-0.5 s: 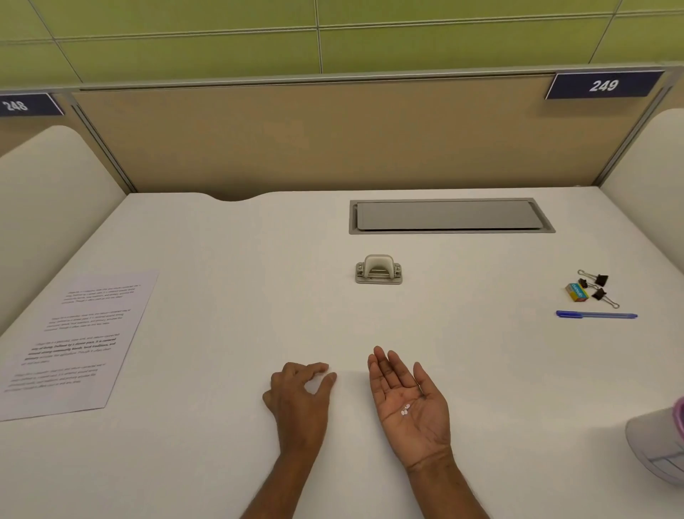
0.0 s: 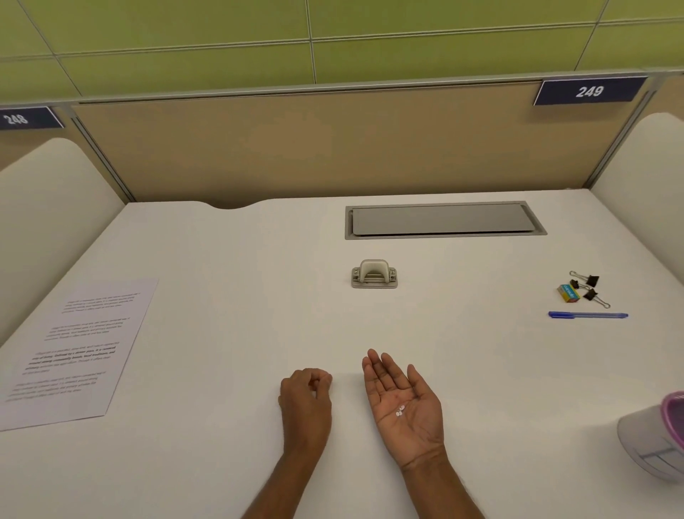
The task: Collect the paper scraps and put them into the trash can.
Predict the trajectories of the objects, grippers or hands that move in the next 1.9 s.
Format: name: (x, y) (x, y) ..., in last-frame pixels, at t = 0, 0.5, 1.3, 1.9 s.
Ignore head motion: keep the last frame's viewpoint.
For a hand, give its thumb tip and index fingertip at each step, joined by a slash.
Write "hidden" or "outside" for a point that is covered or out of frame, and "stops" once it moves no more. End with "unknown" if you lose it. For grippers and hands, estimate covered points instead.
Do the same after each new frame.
small white paper scraps: (400, 411) (420, 415) outside hidden
left hand: (324, 379)/(332, 381) (421, 409)/(434, 399) (571, 400)/(577, 386) (520, 409)/(500, 372)
right hand: (399, 369)/(371, 364) (417, 370)/(390, 365) outside outside

